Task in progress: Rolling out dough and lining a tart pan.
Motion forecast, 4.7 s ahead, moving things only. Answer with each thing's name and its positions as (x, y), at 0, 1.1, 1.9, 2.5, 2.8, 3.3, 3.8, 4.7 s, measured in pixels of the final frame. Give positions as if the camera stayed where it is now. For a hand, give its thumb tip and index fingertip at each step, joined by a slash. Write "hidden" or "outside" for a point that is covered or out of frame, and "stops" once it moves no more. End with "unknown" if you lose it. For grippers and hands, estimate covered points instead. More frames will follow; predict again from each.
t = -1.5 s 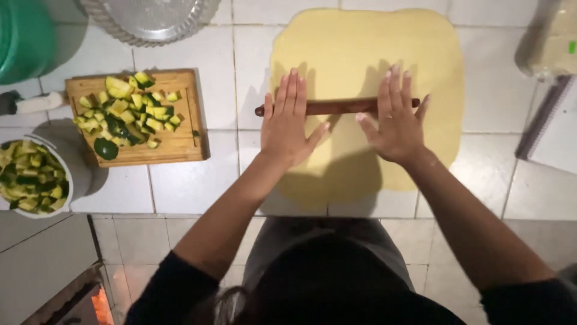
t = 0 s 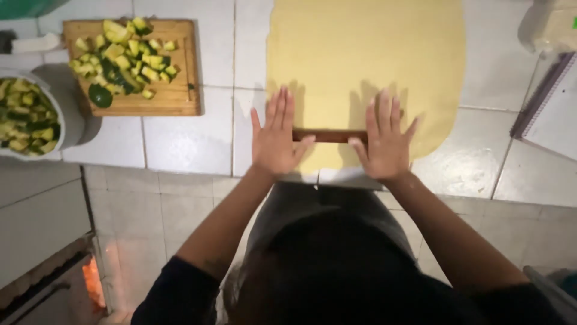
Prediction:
wooden rolling pin: (332, 136) (339, 57) (337, 93) (333, 106) (331, 137) (475, 160) (495, 94) (501, 76)
left hand: (313, 137)/(287, 94) (324, 89)/(294, 34) (324, 108)/(296, 65) (324, 137)/(291, 86) (305, 152)/(292, 119) (393, 51)/outside (376, 135)/(373, 91) (477, 103)/(462, 45)
right hand: (350, 139)/(374, 100) (362, 90)/(386, 42) (356, 116)/(380, 75) (363, 124)/(381, 83) (367, 152)/(368, 131) (499, 202)/(507, 188) (505, 146)/(513, 137) (504, 133)/(513, 125)

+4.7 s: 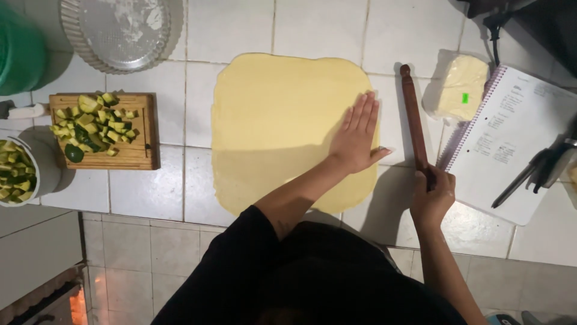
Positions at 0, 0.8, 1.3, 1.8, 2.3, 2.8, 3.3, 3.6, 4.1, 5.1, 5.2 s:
wooden rolling pin: (416, 125) (404, 123) (330, 159) (327, 180) (334, 142) (296, 159) (270, 139) (267, 120) (269, 170) (311, 135) (285, 128)
left hand: (391, 149)/(373, 101) (266, 144)/(246, 109) (299, 159)/(279, 121) (312, 202)/(282, 158) (311, 157)/(283, 114) (245, 168)/(252, 151) (260, 155)/(224, 110) (256, 114)/(213, 68) (248, 199)/(228, 165) (277, 172)/(246, 133) (271, 180)/(245, 142)
right hand: (421, 175)/(429, 168) (417, 171)/(422, 159) (359, 165)/(377, 134) (350, 204)/(373, 166) (367, 155)/(385, 122) (349, 172)/(342, 158) (296, 151)/(310, 120) (283, 96)/(307, 63) (303, 184)/(299, 165) (344, 163)/(346, 153) (322, 147)/(320, 136)

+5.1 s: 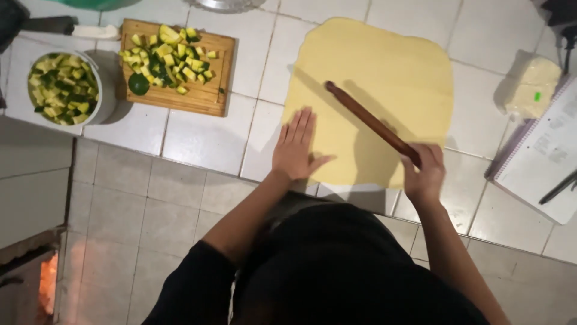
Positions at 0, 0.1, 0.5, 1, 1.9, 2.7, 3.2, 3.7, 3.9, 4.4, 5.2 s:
wooden rolling pin: (374, 124) (350, 112) (323, 96) (317, 110) (305, 128) (298, 157) (298, 156) (301, 162) (300, 169) (290, 200) (403, 253)
left hand: (333, 154)/(310, 110) (324, 162)/(304, 120) (303, 44)/(306, 38) (300, 74)/(292, 41) (281, 108)/(279, 75) (281, 154)/(273, 124) (274, 165)/(271, 134) (267, 122)/(280, 86) (274, 128)/(274, 98) (278, 195)/(271, 159) (352, 95)/(337, 51)
right hand: (403, 155)/(408, 144) (383, 136)/(387, 125) (338, 76)/(345, 57) (320, 97)/(342, 69) (306, 129)/(326, 103) (297, 179)/(315, 149) (310, 177)/(314, 153) (324, 131)/(339, 105) (322, 144)/(340, 120) (305, 208)/(316, 181) (413, 282)/(427, 280)

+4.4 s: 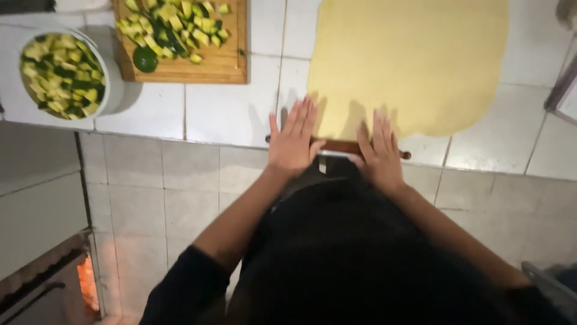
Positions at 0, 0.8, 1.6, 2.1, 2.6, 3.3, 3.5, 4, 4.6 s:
wooden rolling pin: (338, 146) (468, 184) (466, 142) (502, 156) (519, 163) (550, 42) (544, 32) (559, 2) (559, 2)
left hand: (324, 143)/(313, 103) (397, 18)/outside (376, 82)/(342, 36) (457, 14)/outside (474, 111)/(506, 62) (323, 66)/(301, 28) (294, 51)/(297, 45) outside outside
right hand: (353, 155)/(363, 123) (477, 214)/(494, 209) (492, 167)/(507, 155) (511, 189)/(528, 180) (521, 197)/(539, 190) (541, 100)/(548, 96) (537, 96)/(546, 87) (516, 85)/(523, 81) outside

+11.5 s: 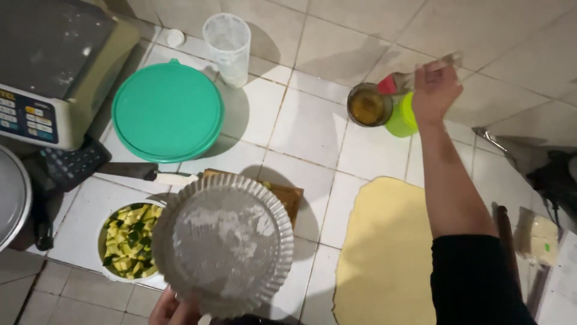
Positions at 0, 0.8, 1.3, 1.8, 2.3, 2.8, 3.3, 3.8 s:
fluted metal tart pan: (224, 246) (305, 170) (317, 185) (324, 210) (319, 209) (312, 209) (287, 225) (275, 239)
red silicone pastry brush: (418, 74) (403, 110) (326, 231) (338, 223) (304, 270) (327, 219) (422, 107) (383, 108)
left hand: (197, 290)/(193, 272) (281, 216)/(276, 202) (286, 247)/(279, 218) (277, 270)/(275, 241) (269, 275)/(268, 240) (257, 268)/(256, 235) (233, 272)/(234, 237) (226, 276)/(234, 248)
right hand: (417, 70)/(426, 66) (411, 105)/(416, 111) (327, 232)/(332, 241) (336, 233)/(344, 243) (340, 268)/(323, 255) (337, 241)/(347, 237) (442, 112)/(451, 113) (386, 100)/(390, 101)

